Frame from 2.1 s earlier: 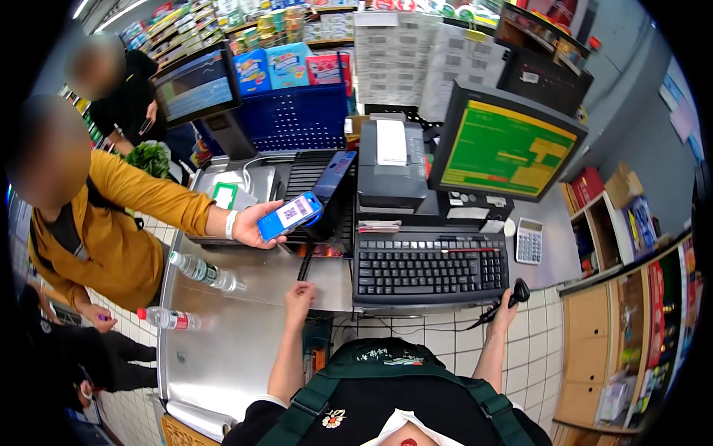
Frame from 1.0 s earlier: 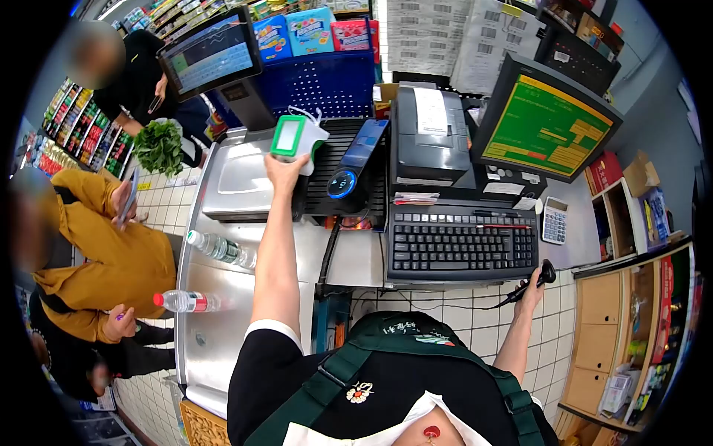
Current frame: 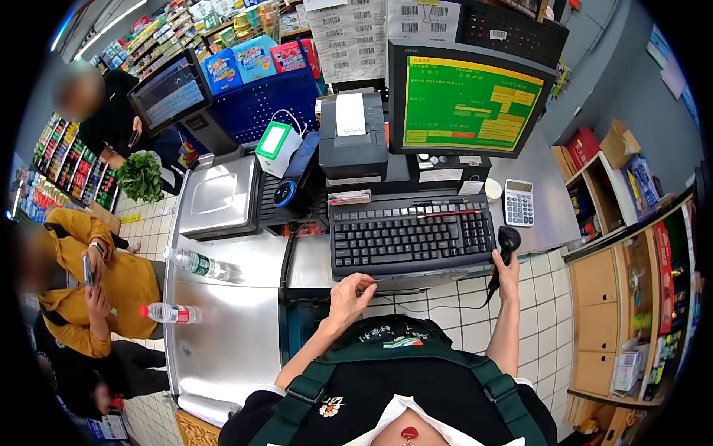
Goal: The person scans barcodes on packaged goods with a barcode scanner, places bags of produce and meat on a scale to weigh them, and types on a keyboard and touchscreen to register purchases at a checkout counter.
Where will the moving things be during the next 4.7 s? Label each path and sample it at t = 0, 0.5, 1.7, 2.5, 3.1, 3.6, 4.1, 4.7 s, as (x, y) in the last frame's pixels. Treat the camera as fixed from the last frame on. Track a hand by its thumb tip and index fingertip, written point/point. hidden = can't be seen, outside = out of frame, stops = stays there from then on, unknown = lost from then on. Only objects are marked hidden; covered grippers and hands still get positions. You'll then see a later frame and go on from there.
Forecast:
black handheld barcode scanner: (508, 241) (505, 241) (507, 232) (503, 230) (511, 230) (512, 237) (456, 284) (415, 300)
cash drawer: (414, 281) (414, 281) (414, 281) (414, 281) (418, 288) (418, 301) stops
left hand: (373, 285)/(368, 281) (371, 281)/(367, 280) (375, 288)/(370, 286) (382, 299)/(372, 281) (377, 312)/(366, 296) (384, 318)/(373, 313) (361, 250)/(350, 252) (344, 241)/(320, 232)
right hand: (494, 249)/(498, 251) (493, 251)/(496, 250) (507, 242)/(500, 238) (492, 243)/(497, 233) (505, 240)/(502, 236) (504, 250)/(504, 250) (454, 308)/(457, 299) (422, 319)/(421, 306)

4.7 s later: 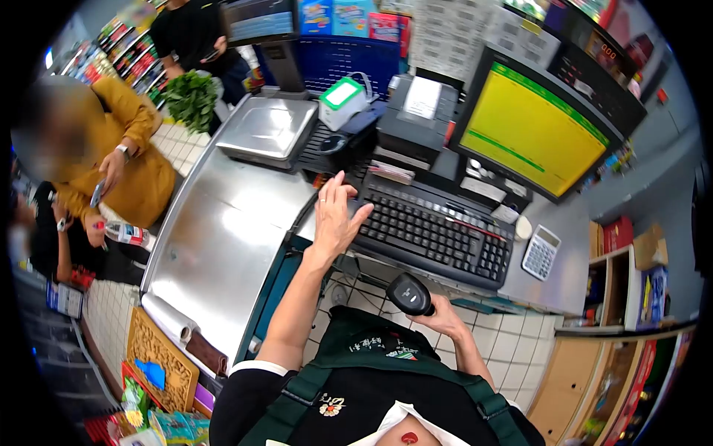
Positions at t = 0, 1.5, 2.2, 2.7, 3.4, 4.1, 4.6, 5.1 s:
black handheld barcode scanner: (410, 295) (262, 199) stops
leafy greens in a plastic bag: (194, 100) (194, 100) (194, 100) (194, 100) (179, 124) (185, 238) (196, 249) (196, 249)
left hand: (370, 208)/(352, 190) (246, 241)/(237, 229) (245, 243)/(241, 249) (241, 247)/(237, 252) (239, 248)/(237, 251) (261, 271)/(259, 269) (313, 264)/(312, 260) (408, 282)/(408, 277)
right hand: (408, 317)/(413, 304) (277, 179)/(283, 168) (233, 46)/(233, 39) (212, 63)/(209, 37) (229, 122)/(244, 123) (192, 227)/(206, 217) (300, 232)/(300, 226) (550, 271)/(556, 271)

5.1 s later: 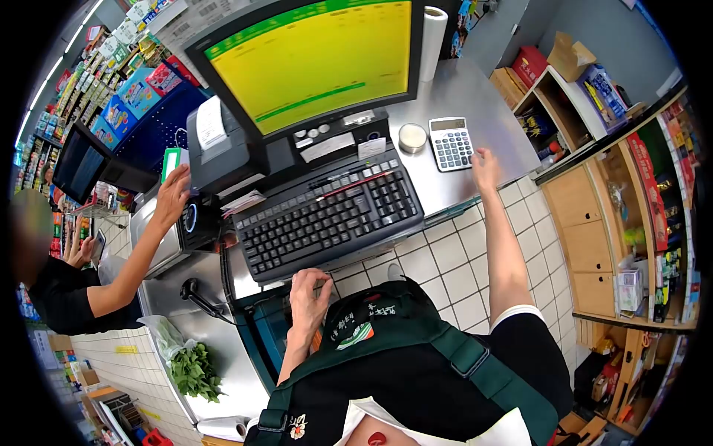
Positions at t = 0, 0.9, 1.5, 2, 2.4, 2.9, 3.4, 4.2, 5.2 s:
left hand: (329, 281)/(325, 278) (346, 282)/(338, 271) (344, 275)/(338, 266) (344, 273)/(338, 266) (345, 274)/(338, 266) (346, 275)/(339, 267) (344, 273)/(338, 267) (336, 289)/(329, 277) (289, 267)/(275, 262)
right hand: (474, 154)/(480, 149) (464, 161)/(471, 152) (455, 176)/(457, 162) (449, 172)/(447, 157) (463, 164)/(463, 149) (461, 181)/(460, 164) (473, 180)/(475, 162) (374, 249)/(370, 225) (409, 221)/(418, 201)

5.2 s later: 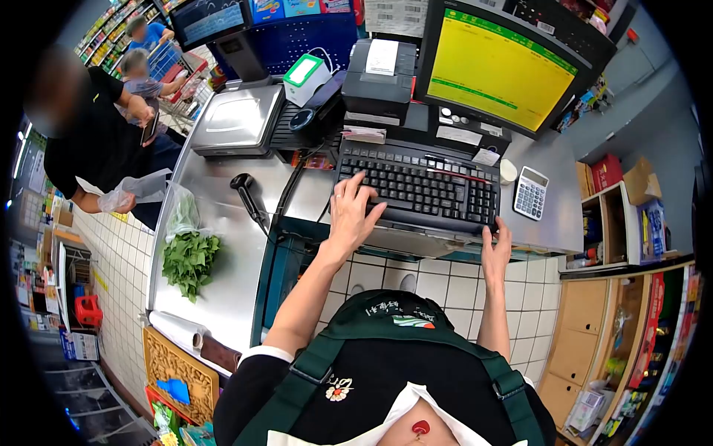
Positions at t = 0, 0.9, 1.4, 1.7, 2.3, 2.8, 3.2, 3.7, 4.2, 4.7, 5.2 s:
left hand: (380, 207)/(372, 195) (383, 234)/(376, 230) (388, 256)/(384, 242) (385, 259)/(384, 244) (386, 261)/(385, 246) stops
right hand: (486, 228)/(498, 217) (492, 230)/(503, 220) (481, 210)/(485, 199) (473, 216)/(476, 205) (485, 236)/(494, 222) (484, 214)/(487, 204) (473, 224)/(479, 211) (486, 232)/(492, 221) (491, 231)/(499, 222) (485, 233)/(490, 222) (490, 239)/(498, 226)

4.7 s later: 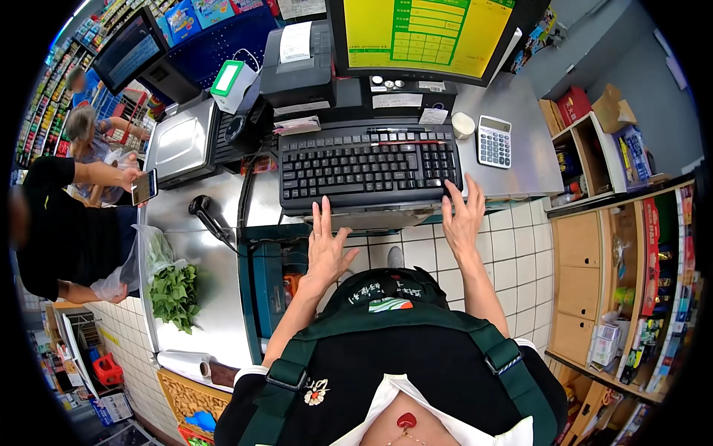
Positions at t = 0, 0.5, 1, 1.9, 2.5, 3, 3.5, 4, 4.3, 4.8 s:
right hand: (448, 197)/(451, 185) (455, 202)/(461, 186) (463, 192)/(474, 173) (469, 189)/(474, 179) (448, 210)/(467, 187) (442, 213)/(466, 185) stops

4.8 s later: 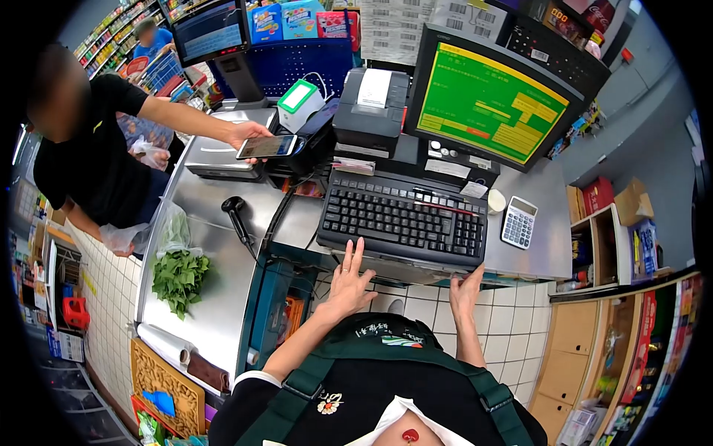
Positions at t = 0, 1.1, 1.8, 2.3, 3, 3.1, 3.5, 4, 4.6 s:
right hand: (457, 278)/(483, 261) (469, 277)/(493, 258) (462, 282)/(484, 257) (461, 283)/(484, 257) (463, 282)/(484, 256) (463, 281)/(484, 256) (476, 269)/(485, 256) (434, 297)/(435, 291) (415, 294)/(422, 284)

